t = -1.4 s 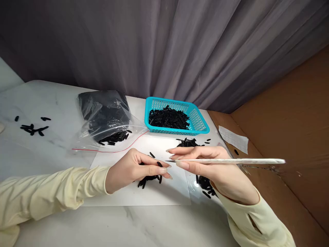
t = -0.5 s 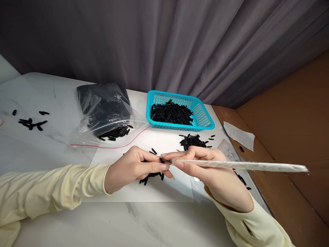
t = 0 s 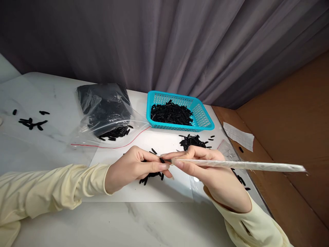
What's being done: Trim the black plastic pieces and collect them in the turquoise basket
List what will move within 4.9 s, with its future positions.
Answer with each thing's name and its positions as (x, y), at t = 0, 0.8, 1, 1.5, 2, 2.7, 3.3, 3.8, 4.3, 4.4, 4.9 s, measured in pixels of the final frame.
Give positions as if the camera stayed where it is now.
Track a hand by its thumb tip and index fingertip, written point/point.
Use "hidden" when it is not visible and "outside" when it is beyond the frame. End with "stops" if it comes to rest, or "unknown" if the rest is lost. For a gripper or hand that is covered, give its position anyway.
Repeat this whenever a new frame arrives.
white craft knife: (234, 165) (191, 207) (191, 205) (262, 186) (267, 173) (269, 176) hidden hidden (230, 158) (225, 157) (186, 169)
left hand: (169, 166)/(171, 178) (164, 164)/(162, 179) (167, 167)/(165, 181) (169, 159)/(170, 172) (169, 160)/(174, 170) (160, 148)/(174, 160) (170, 106)/(170, 112) (185, 122)/(187, 132) (154, 136)/(156, 134) (153, 136)/(156, 134) (154, 137)/(153, 134)
right hand: (176, 161)/(181, 170) (171, 174)/(161, 179) (171, 169)/(163, 173) (179, 162)/(190, 176) (191, 152)/(204, 167) (192, 157)/(204, 171) (215, 160)/(229, 179) (215, 158)/(234, 177) (188, 148)/(192, 158) (186, 147)/(189, 157) (178, 149)/(174, 153)

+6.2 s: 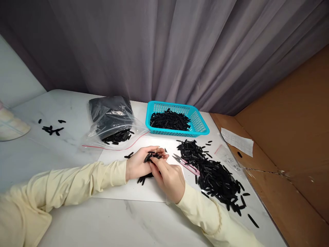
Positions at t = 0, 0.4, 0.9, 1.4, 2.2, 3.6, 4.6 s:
handful of black plastic pieces: (153, 157) (151, 159) (149, 158) (150, 158) (154, 164) (151, 166) (152, 174)
small black plastic piece: hidden hidden hidden (153, 159) (171, 162) (169, 164) (160, 164)
left hand: (159, 148)/(161, 150) (158, 147)/(159, 150) (159, 148)/(159, 151) (159, 147)/(160, 151) (168, 163)/(166, 165) (164, 164)/(169, 163) (162, 155)/(169, 150)
right hand: (153, 165)/(151, 160) (152, 172)/(146, 165) (150, 173)/(145, 165) (155, 163)/(154, 161) (177, 162)/(175, 161) (174, 163)/(170, 161) (162, 168)/(158, 161)

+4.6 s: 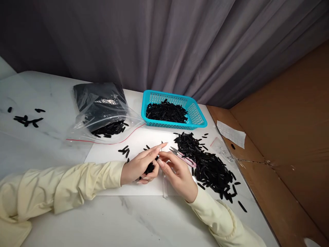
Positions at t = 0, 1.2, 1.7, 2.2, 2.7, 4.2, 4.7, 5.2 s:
handful of black plastic pieces: (149, 168) (149, 166) (148, 164) (148, 163) (148, 163) (148, 162) (148, 160) (147, 165)
small black plastic piece: (158, 158) (160, 161) (159, 159) (159, 160) (159, 161) (160, 161) (177, 133) hidden
left hand: (161, 149)/(167, 144) (162, 153)/(170, 150) (156, 160)/(171, 149) (156, 159)/(172, 151) (160, 156)/(173, 152) (155, 158)/(173, 154) (158, 148)/(172, 150) (159, 140)/(154, 162)
right hand: (160, 162)/(156, 155) (163, 157)/(163, 166) (166, 160)/(165, 167) (166, 162)/(165, 166) (165, 164)/(165, 167) (165, 163)/(164, 163) (181, 135)/(182, 136) (152, 160)/(151, 166)

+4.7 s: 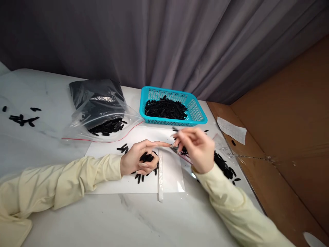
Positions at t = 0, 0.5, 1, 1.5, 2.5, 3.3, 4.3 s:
handful of black plastic pieces: (147, 158) (146, 162) (148, 162) (148, 166) hidden hidden hidden
small black plastic piece: hidden hidden (161, 154) (160, 154) (165, 160) stops
left hand: (156, 145)/(171, 147) (157, 137)/(152, 160) (161, 142)/(161, 165) (165, 158)/(172, 157) (169, 163)/(174, 155) (167, 163)/(171, 155) (168, 165)/(173, 156)
right hand: (180, 131)/(180, 132) (151, 158)/(149, 163) (159, 146)/(164, 150) (163, 151)/(164, 155) (171, 161)/(173, 157) (173, 158)/(174, 157) (172, 161)/(174, 160)

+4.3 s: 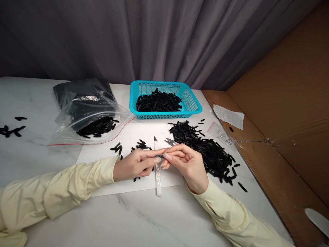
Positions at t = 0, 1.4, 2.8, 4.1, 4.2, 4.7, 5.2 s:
left hand: (162, 160)/(169, 150) (159, 155)/(168, 146) (157, 147)/(167, 145) (155, 152)/(166, 141) stops
right hand: (166, 155)/(168, 154) (161, 158)/(161, 155) (160, 150)/(163, 152) (162, 156)/(165, 154) stops

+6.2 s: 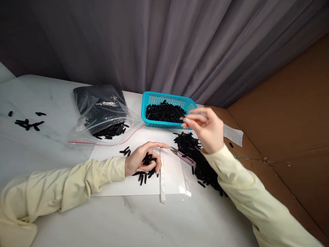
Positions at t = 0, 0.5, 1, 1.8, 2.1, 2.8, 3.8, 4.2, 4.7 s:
handful of black plastic pieces: (148, 160) (148, 162) (151, 166) hidden hidden hidden hidden hidden hidden
left hand: (158, 143)/(172, 149) (160, 142)/(161, 157) (168, 155)/(172, 154) (171, 157)/(171, 149) (167, 152)/(169, 151) (166, 160)/(169, 158) (166, 158)/(168, 156) (165, 157)/(166, 156) (166, 157)/(166, 159)
right hand: (186, 119)/(192, 114) (150, 164)/(148, 165) (172, 155)/(170, 158) (172, 159)/(172, 158) (175, 156)/(172, 153) (175, 157)/(172, 155) (175, 156)/(173, 158) (176, 158)/(169, 160) (175, 157)/(167, 164)

